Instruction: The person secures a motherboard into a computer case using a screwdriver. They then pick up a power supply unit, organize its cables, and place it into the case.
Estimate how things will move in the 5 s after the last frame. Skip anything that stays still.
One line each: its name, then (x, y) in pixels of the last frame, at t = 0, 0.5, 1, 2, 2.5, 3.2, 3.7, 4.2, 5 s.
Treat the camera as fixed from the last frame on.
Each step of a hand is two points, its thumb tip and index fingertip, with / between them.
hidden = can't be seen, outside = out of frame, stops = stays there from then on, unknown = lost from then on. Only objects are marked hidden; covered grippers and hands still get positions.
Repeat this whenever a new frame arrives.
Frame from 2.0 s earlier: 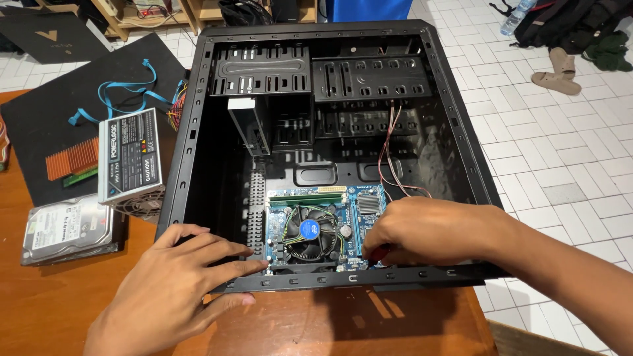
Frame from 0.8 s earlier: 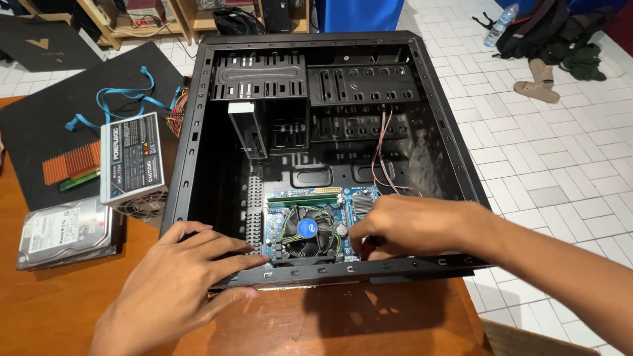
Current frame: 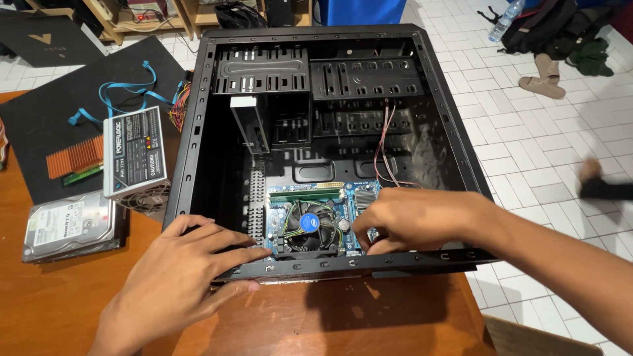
right hand: (369, 258)/(377, 250) (374, 242)/(415, 225) (375, 257)/(371, 249) (372, 257)/(397, 244) (361, 255)/(379, 237) (364, 244)/(401, 236) (364, 237)/(373, 240) (381, 258)/(384, 250) (363, 256)/(378, 241)

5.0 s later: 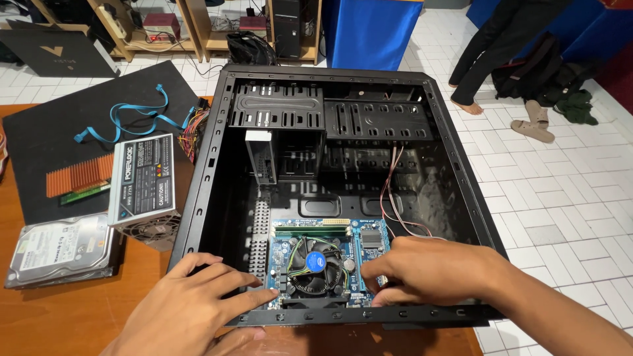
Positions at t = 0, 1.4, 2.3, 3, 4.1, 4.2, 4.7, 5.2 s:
red-handled screwdriver: hidden (385, 297) (384, 292) (381, 288) (382, 291) (379, 284) (376, 197) (372, 200)
right hand: (373, 306)/(388, 290) (392, 309)/(407, 293) (383, 309)/(397, 296) (387, 297)/(393, 289) (384, 303)/(397, 292) (382, 292)/(391, 286) (381, 201)/(390, 203) (376, 207)/(379, 206)

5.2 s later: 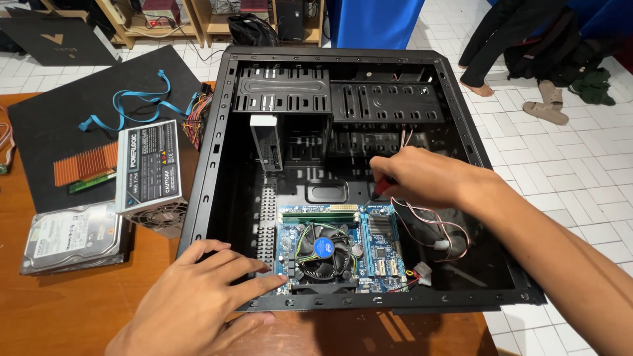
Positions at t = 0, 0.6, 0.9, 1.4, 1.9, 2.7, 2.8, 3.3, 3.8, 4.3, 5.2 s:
red-handled screwdriver: (382, 186) (374, 187) (374, 186) (352, 164) (284, 179) stops
right hand: (385, 193)/(389, 192) (379, 194)/(383, 195) (378, 195)/(384, 191) (353, 169)/(362, 168) (287, 189)/(289, 179) (286, 194)/(287, 183) (285, 195)/(286, 183) (287, 190)/(291, 184) (286, 193)/(292, 184) (288, 188)/(293, 184) (289, 188)/(294, 181)

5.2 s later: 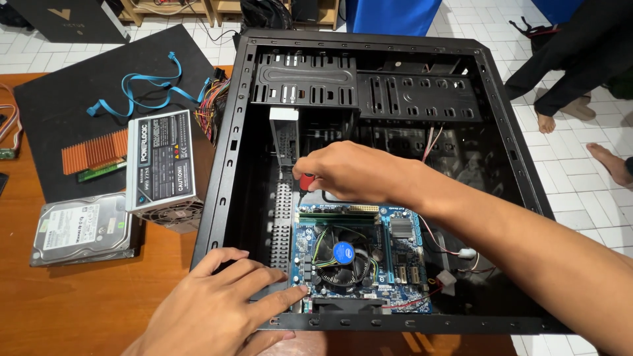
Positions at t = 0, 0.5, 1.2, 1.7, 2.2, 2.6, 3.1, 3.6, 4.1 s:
red-handled screwdriver: (307, 182) (306, 184) (295, 190) (295, 188) (294, 191) (293, 191) (295, 189) (385, 185) (421, 285)
right hand: (310, 189)/(316, 183) (309, 185)/(317, 185) (297, 206)/(311, 193) (297, 205)/(312, 192) (296, 206)/(308, 193) (295, 201)/(307, 192) (295, 201)/(305, 192) (381, 195)/(397, 200) (422, 295)/(426, 292)

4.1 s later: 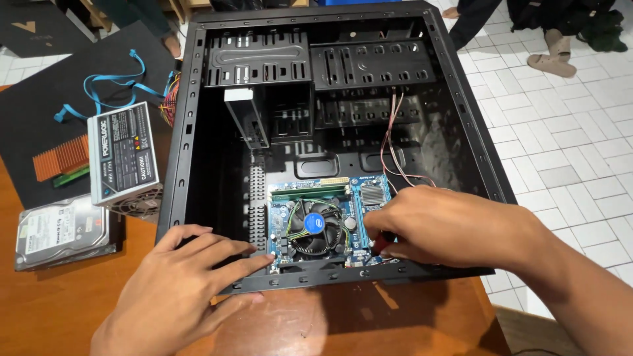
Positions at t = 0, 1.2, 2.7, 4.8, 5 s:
red-handled screwdriver: (382, 242) (384, 246) (371, 221) hidden hidden
left hand: (263, 297)/(270, 258) (263, 298)/(270, 259) (240, 294)/(239, 278) (218, 303)/(251, 285) (229, 299)/(250, 281)
right hand: (383, 252)/(387, 248) (386, 259)/(398, 248) (369, 229)/(384, 231) (284, 242)/(287, 244) (280, 242)/(288, 244)

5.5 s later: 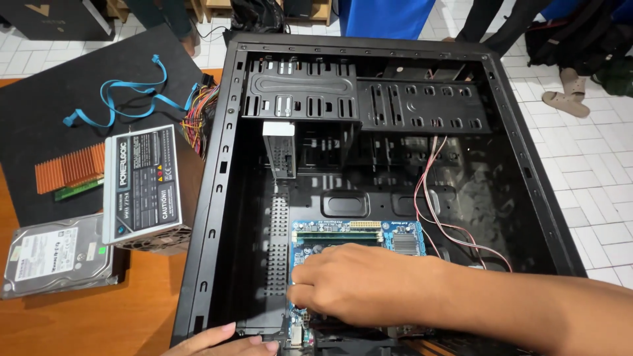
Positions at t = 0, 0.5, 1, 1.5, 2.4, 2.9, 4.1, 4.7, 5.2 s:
left hand: outside/(274, 346) outside/(272, 348) outside/(268, 343) outside/(267, 341) outside/(273, 343) outside outside outside outside
right hand: (313, 299)/(319, 301) (314, 300)/(318, 305) (314, 300)/(318, 305) (313, 296)/(317, 302) (302, 302)/(315, 300) (308, 305)/(317, 298) (308, 313)/(317, 303) (310, 310)/(318, 312) (297, 325)/(309, 310)

